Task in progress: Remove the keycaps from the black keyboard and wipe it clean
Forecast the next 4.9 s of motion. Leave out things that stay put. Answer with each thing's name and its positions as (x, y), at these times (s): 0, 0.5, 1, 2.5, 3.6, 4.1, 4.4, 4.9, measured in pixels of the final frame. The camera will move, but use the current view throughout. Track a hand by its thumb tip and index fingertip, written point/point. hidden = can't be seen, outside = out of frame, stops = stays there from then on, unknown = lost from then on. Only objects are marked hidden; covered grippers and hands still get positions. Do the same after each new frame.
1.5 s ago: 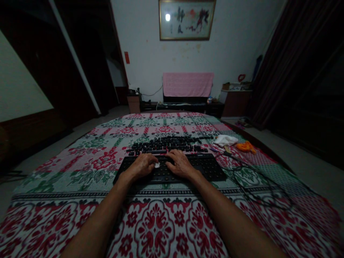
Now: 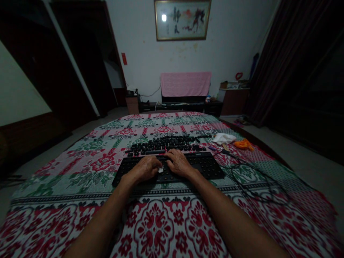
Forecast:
small white wipe: (161, 170) (158, 172) (158, 177) (154, 177) (153, 173) (146, 177) (153, 178) (147, 178)
left hand: (155, 169)/(161, 168) (154, 171)/(160, 170) (157, 177)/(160, 177) (151, 176)/(157, 175) (147, 173)/(153, 172) (141, 176)/(148, 174) (147, 178)/(153, 177) (141, 177)/(147, 176)

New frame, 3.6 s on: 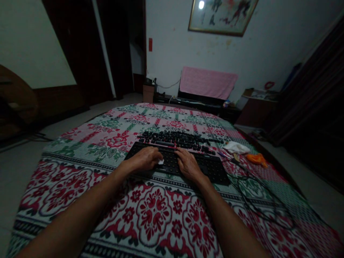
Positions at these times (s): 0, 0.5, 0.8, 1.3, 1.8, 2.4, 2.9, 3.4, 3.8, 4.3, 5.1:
small white wipe: (161, 162) (154, 164) (160, 167) (154, 164) (149, 164) (154, 156) (155, 155) (155, 153) (159, 154) (157, 151) (151, 145)
left hand: (156, 160)/(161, 161) (150, 162)/(155, 162) (155, 165)/(160, 165) (150, 163)/(155, 163) (147, 163)/(150, 163) (153, 156)/(154, 156) (153, 154)/(154, 154) (154, 153)/(155, 152) (156, 153)/(159, 152) (154, 151)/(156, 149) (147, 146)/(152, 144)

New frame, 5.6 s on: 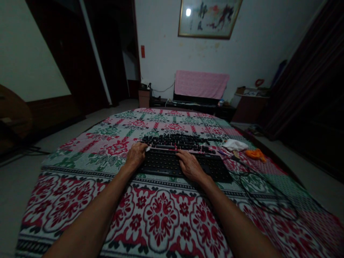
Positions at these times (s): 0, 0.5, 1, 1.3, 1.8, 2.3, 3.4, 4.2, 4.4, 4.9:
small white wipe: (148, 148) (151, 148) (152, 148) (140, 145) (137, 144) (134, 144) (146, 148) (136, 145) (138, 147) (139, 150)
left hand: (145, 149)/(150, 148) (147, 151)/(152, 150) (148, 152)/(155, 150) (137, 147)/(142, 144) (133, 147)/(138, 143) (131, 146)/(135, 142) (141, 149)/(145, 147) (133, 147)/(137, 144) (134, 149)/(137, 146) (136, 153)/(139, 151)

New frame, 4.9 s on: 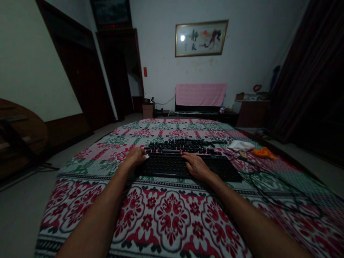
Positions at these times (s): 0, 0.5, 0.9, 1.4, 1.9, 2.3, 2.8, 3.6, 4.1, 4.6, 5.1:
small white wipe: (146, 156) (158, 154) (166, 158) (172, 163) (171, 164) (173, 165) (175, 165) (158, 162) (163, 158) stops
left hand: (144, 158)/(146, 156) (158, 154)/(158, 152) (170, 160)/(169, 150) (156, 152)/(159, 149) (146, 155)/(149, 152) stops
right hand: (187, 163)/(181, 158) (186, 163)/(181, 156) (173, 167)/(169, 160) (176, 164)/(173, 161) (176, 166)/(172, 163) (177, 167)/(174, 163) (179, 167)/(175, 162) (163, 161)/(160, 162) (166, 160)/(163, 157) stops

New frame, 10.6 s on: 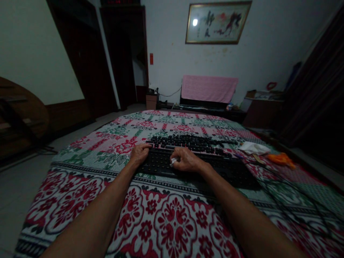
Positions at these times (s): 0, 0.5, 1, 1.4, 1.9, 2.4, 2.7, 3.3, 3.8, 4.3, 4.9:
small white wipe: (174, 162) (178, 155) (170, 163) (170, 170) (165, 167) (163, 169) (163, 161) (156, 168) (178, 152) (179, 152) (169, 158)
black keyboard: (189, 168) (189, 168) (189, 168) (189, 168) (189, 168) (189, 168) (189, 168) (189, 168) (189, 168) (196, 168) (197, 168)
right hand: (175, 163)/(171, 162) (179, 156)/(176, 155) (174, 165)/(169, 164) (174, 171)/(170, 171) (169, 168)/(167, 170) (167, 169)/(164, 170) (168, 163)/(163, 163) (163, 166)/(158, 166) (179, 153)/(177, 153) (181, 153)/(179, 153) (172, 159)/(170, 160)

